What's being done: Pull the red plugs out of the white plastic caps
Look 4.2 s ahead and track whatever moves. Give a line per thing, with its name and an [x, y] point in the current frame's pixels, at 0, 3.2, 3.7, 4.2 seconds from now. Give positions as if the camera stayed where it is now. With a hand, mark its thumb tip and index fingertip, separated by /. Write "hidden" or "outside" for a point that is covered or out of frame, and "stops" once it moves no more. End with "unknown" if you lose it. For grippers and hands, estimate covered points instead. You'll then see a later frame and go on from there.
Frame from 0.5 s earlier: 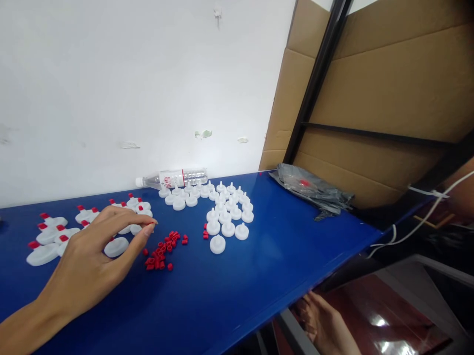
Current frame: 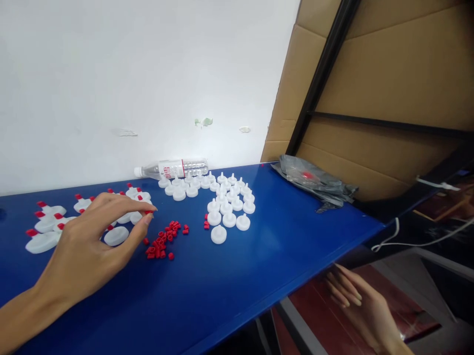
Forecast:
right hand: [340, 267]/[359, 297] [308, 204]/[319, 225] [305, 206]/[316, 226] [308, 204]/[318, 225]

